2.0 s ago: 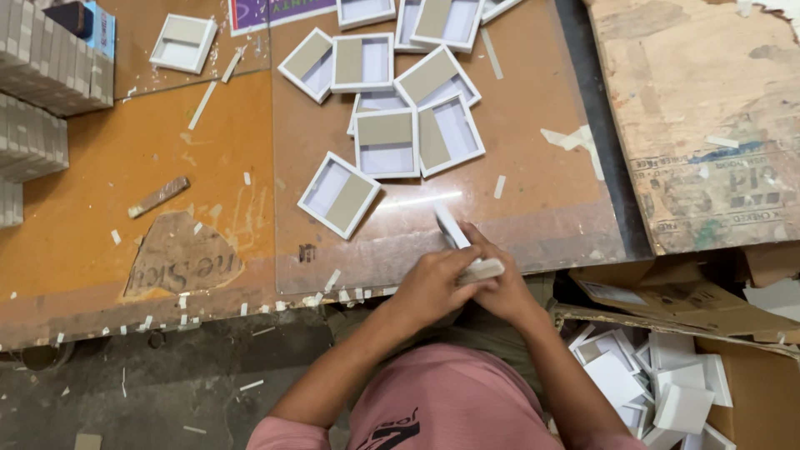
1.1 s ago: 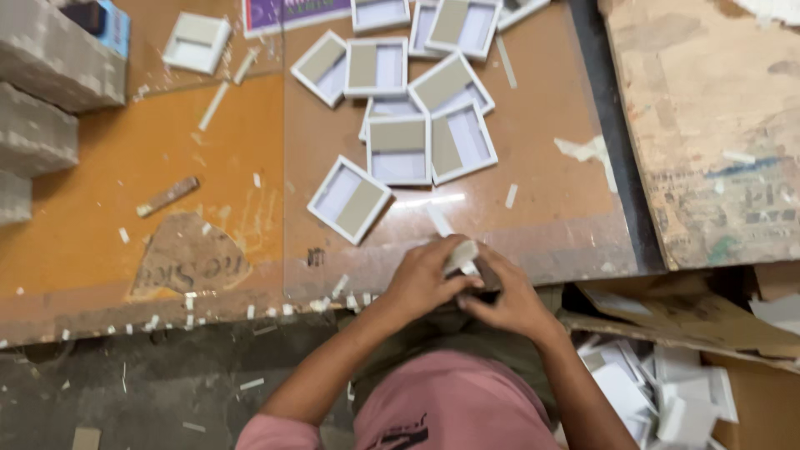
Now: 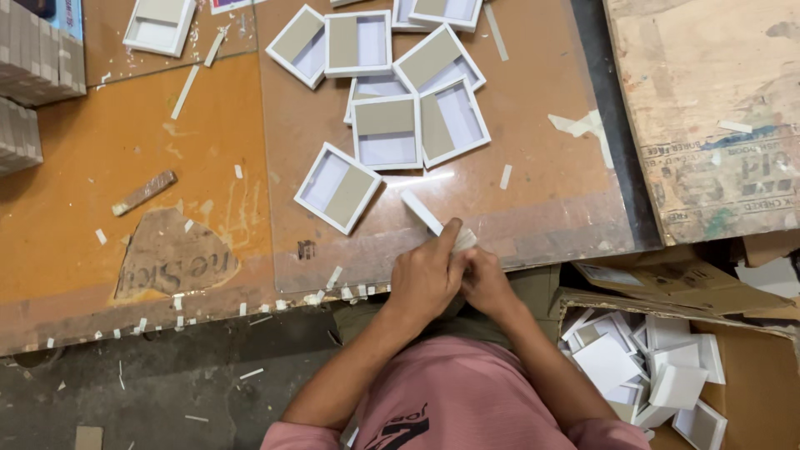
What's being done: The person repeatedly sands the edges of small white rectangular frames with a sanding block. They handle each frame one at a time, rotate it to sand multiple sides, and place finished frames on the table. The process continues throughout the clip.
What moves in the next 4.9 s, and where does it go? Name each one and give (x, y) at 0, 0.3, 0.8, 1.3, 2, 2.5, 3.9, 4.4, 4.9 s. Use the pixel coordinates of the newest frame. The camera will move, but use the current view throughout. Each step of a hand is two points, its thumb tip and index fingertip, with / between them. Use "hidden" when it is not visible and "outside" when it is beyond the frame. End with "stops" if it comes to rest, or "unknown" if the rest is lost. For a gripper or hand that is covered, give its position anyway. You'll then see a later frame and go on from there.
sanding block: (460, 240) (417, 211) (404, 230) (400, 224) (396, 217) (406, 249) (357, 264) (396, 200) (418, 229)
white rectangular frame with grey panel: (429, 219) (442, 248) (471, 227) (463, 209) (427, 213) (421, 219) (450, 214) (453, 205) (457, 255)
left hand: (471, 251)/(457, 220) (423, 215)/(421, 207) (446, 211)/(455, 198) (481, 259)/(489, 246) (435, 189)/(439, 174) (447, 258)/(447, 251) (367, 268)/(367, 250) (438, 194)/(448, 174) (450, 226)/(460, 213)
right hand: (454, 263)/(453, 253) (459, 280)/(460, 253) (473, 277)/(523, 207) (476, 253)/(516, 212) (424, 259)/(473, 194) (427, 259)/(473, 227) (489, 218)/(479, 209) (432, 250)/(474, 192) (446, 301)/(488, 229)

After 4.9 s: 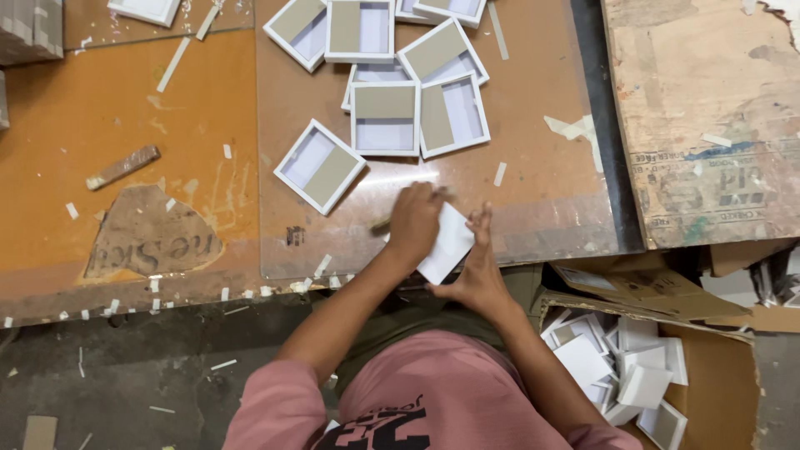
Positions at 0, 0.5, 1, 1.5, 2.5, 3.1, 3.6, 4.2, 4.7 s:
sanding block: (402, 216) (350, 266) (303, 241) (327, 268) (412, 232) (390, 225) (283, 168) (405, 218) (313, 165)
white rectangular frame with grey panel: (320, 166) (320, 166) (313, 173) (314, 210) (396, 202) (369, 217) (391, 214) (378, 210) (399, 212)
left hand: (435, 213)/(444, 201) (375, 297)/(389, 290) (345, 226)/(317, 200) (340, 258)/(314, 246) (400, 265)/(397, 252) (398, 234)/(376, 199) (315, 192)/(294, 178) (392, 246)/(382, 217) (328, 194)/(316, 179)
right hand: (429, 290)/(472, 217) (447, 306)/(472, 241) (542, 287)/(617, 264) (316, 203)/(340, 186) (402, 225)/(404, 201) (402, 233)/(396, 214) (400, 230)/(392, 211) (398, 241)/(389, 212) (407, 231)/(402, 210)

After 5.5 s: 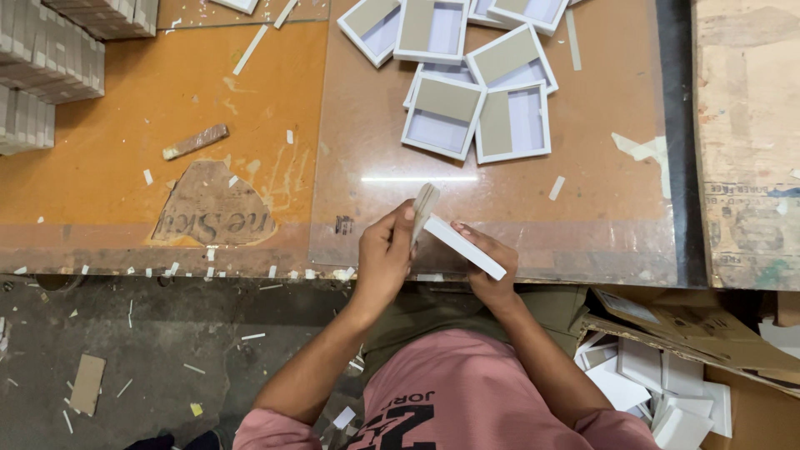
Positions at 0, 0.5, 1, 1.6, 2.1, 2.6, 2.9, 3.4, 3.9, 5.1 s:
sanding block: (421, 210) (391, 233) (435, 172) (408, 231) (425, 242) (443, 253) (400, 268) (377, 267) (345, 239) (422, 218)
white rectangular frame with grey panel: (464, 246) (463, 235) (457, 222) (447, 212) (439, 222) (442, 224) (448, 230) (627, 377) hidden hidden
white rectangular frame with grey panel: (442, 116) (442, 116) (442, 116) (442, 116) (442, 116) (442, 116) (442, 116) (442, 116) (418, 112) (416, 200)
left hand: (410, 211)/(421, 202) (391, 234)/(394, 229) (449, 183)/(459, 177) (411, 238)/(415, 225) (419, 251)/(423, 237) (460, 261)/(465, 252) (398, 285)/(418, 275) (380, 271)/(386, 259) (352, 243)/(349, 230) (434, 228)/(427, 200)
right hand: (470, 245)/(461, 231) (470, 258)/(462, 239) (459, 270)/(487, 225) (453, 262)/(471, 220) (466, 253)/(466, 233) (465, 263)/(470, 221) (457, 283)/(465, 239) (589, 391)/(640, 344) (391, 168)/(400, 146) (438, 241)/(442, 210)

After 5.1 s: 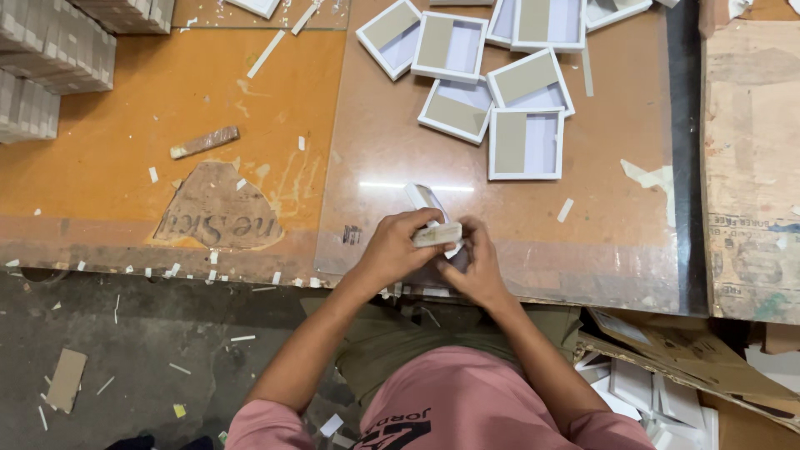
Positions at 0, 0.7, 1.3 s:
sanding block: (436, 235) (386, 169) (463, 237)
left hand: (449, 246)/(443, 217) (398, 172)/(400, 149) (453, 249)/(451, 227)
right hand: (449, 256)/(455, 224) (441, 233)/(446, 204) (453, 255)/(451, 214)

